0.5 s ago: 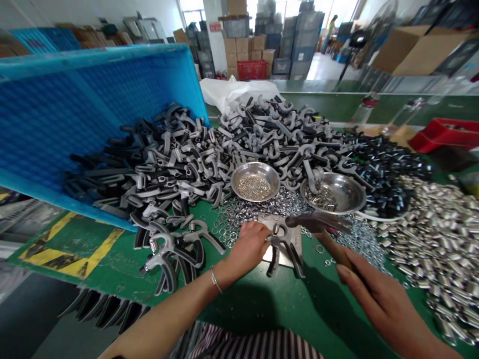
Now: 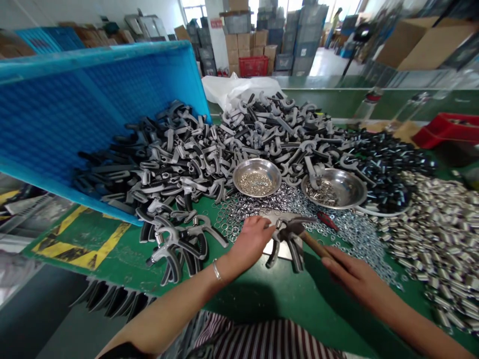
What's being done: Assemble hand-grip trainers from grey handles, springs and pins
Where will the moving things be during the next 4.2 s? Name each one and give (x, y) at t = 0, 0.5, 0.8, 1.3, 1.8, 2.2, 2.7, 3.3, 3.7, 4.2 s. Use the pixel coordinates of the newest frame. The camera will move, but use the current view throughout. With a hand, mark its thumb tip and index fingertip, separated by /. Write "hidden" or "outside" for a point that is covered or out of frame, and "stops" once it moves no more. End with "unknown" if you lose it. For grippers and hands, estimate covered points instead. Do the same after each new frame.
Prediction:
wooden-handled claw hammer: (314, 245) (343, 263) (346, 255) (345, 252) (346, 251) (328, 238) (338, 261) (310, 226) stops
small red-handled screwdriver: (326, 220) (326, 220) (326, 220) (326, 220) (326, 220) (326, 220) (326, 220) (320, 209) (301, 213) (288, 223)
left hand: (274, 241)/(277, 236) (289, 276)/(285, 276) (280, 231)/(279, 233) (282, 233)/(280, 234) (276, 235)/(282, 234) (276, 242)/(284, 234) (283, 234)/(282, 233) (280, 246)/(279, 245) stops
right hand: (323, 260)/(315, 253) (328, 267)/(322, 264) (325, 264)/(321, 268) (323, 264)/(321, 270) (330, 266)/(322, 257) (330, 255)/(318, 240) (339, 270)/(330, 275) (319, 220)/(323, 217) (292, 215)/(291, 218) (281, 228)/(281, 228)

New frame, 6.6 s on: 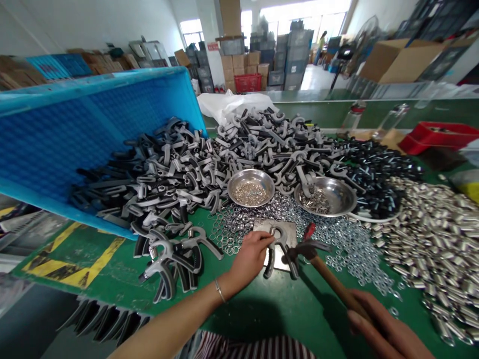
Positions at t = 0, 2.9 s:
left hand: (266, 248)/(277, 240) (146, 273)/(146, 266)

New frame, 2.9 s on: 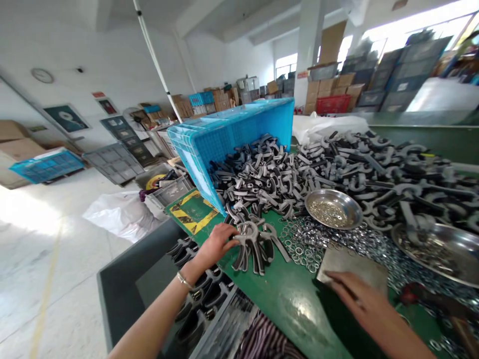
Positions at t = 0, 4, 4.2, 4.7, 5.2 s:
stack of grey hand-grip trainers: (249, 242) (180, 286) (175, 287) hidden hidden
left hand: (241, 242)/(240, 237) (180, 283)/(178, 280) (178, 277)/(176, 275) (241, 231)/(251, 233) (309, 219)/(302, 217)
right hand: (315, 277)/(307, 269) (242, 279)/(237, 276) (243, 268)/(239, 269) (305, 297)/(295, 293) outside

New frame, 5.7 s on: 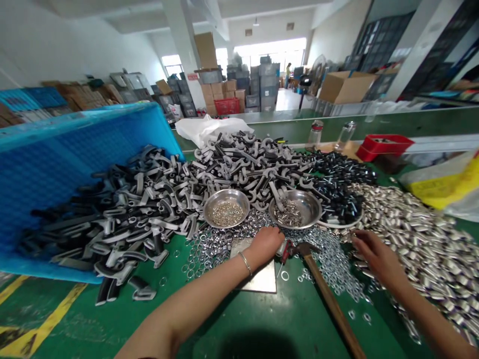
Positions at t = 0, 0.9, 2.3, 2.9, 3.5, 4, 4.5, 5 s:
grey T-headed grip handle: (281, 247) (225, 283) (225, 299) (226, 270) (234, 272) (242, 273) (235, 272) (231, 278)
steel coil spring: (355, 239) (256, 279) (229, 263) (222, 256) (227, 254) (235, 252) (228, 252) (227, 259)
black-knobbed adjustment screw: hidden hidden hidden hidden hidden (343, 205) (270, 268) (253, 276)
left hand: (280, 242)/(280, 243) (249, 281)/(253, 276) (234, 277)/(240, 281) (229, 256)/(233, 255) (234, 255)/(237, 259) (245, 251)/(247, 260) (235, 251)/(242, 259) (235, 261)/(241, 267)
right hand: (353, 239)/(350, 236) (258, 271)/(262, 279) (247, 253)/(246, 257) (238, 262)/(236, 268) (271, 267)/(264, 254) (347, 210)/(349, 207) (274, 273)/(278, 263) (256, 286)/(255, 279)

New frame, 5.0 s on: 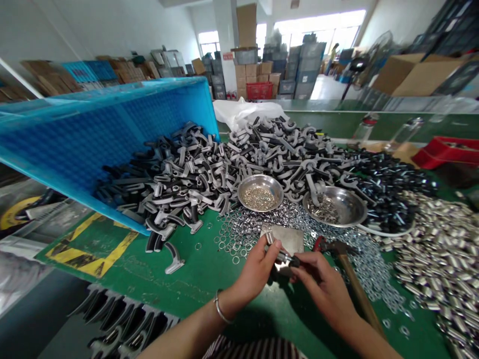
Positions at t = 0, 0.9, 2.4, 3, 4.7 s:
wooden-handled claw hammer: (358, 289) (358, 289) (358, 289) (358, 289) (346, 299)
grey T-headed grip handle: (274, 256) (263, 257) (270, 252) (276, 253) (281, 251)
steel coil spring: (269, 238) (259, 241) (266, 241) (273, 243) hidden
black-knobbed adjustment screw: (293, 260) (277, 260) (283, 259) (288, 260) hidden
left hand: (280, 241)/(282, 249) (268, 245)/(268, 251) (272, 246)/(275, 249) (281, 247)/(283, 249) (318, 218)/(318, 219)
right hand: (297, 269)/(294, 263) (274, 266)/(280, 273) (279, 263)/(281, 274) (284, 265)/(285, 277) (348, 307)/(339, 309)

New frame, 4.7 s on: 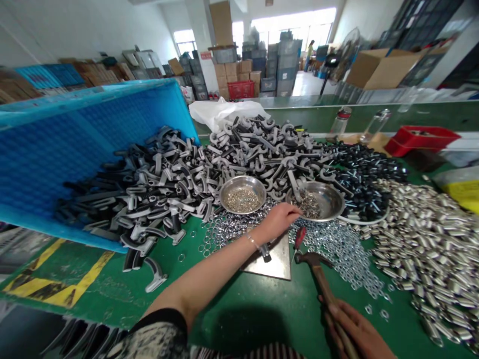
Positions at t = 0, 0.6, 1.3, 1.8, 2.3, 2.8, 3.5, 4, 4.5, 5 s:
wooden-handled claw hammer: (328, 294) (314, 259) (293, 238) (318, 271) stops
grey T-headed grip handle: (265, 252) (264, 249) (262, 248) (274, 248) (267, 257) (276, 278) (273, 300) (282, 310) (266, 265) (266, 265)
steel coil spring: hidden (272, 240) (274, 244) (289, 251) (284, 247) (279, 248) (274, 260) (284, 297) (272, 243) (272, 243)
grey hooked grip handle: hidden hidden hidden hidden (232, 159) (208, 193) (255, 267) (268, 295) (249, 257) (249, 257)
small steel pin: (301, 212) (262, 237) hidden hidden hidden hidden hidden hidden hidden hidden
left hand: (298, 216)/(299, 216) (265, 235)/(262, 239) (271, 263)/(257, 227) (242, 188)/(247, 181) (235, 170)/(238, 168) (223, 199)/(224, 196) (260, 265)/(267, 269) (280, 331)/(268, 289) (276, 235)/(267, 231) (303, 205)/(302, 208)
right hand: (330, 301)/(323, 304) (318, 275)/(315, 282) (299, 253)/(291, 233) (285, 252)/(279, 247) (279, 239)/(273, 243) (271, 251)/(275, 261) (269, 268)/(273, 276) (267, 299)/(260, 298) (310, 206)/(312, 210) (313, 201)/(311, 200)

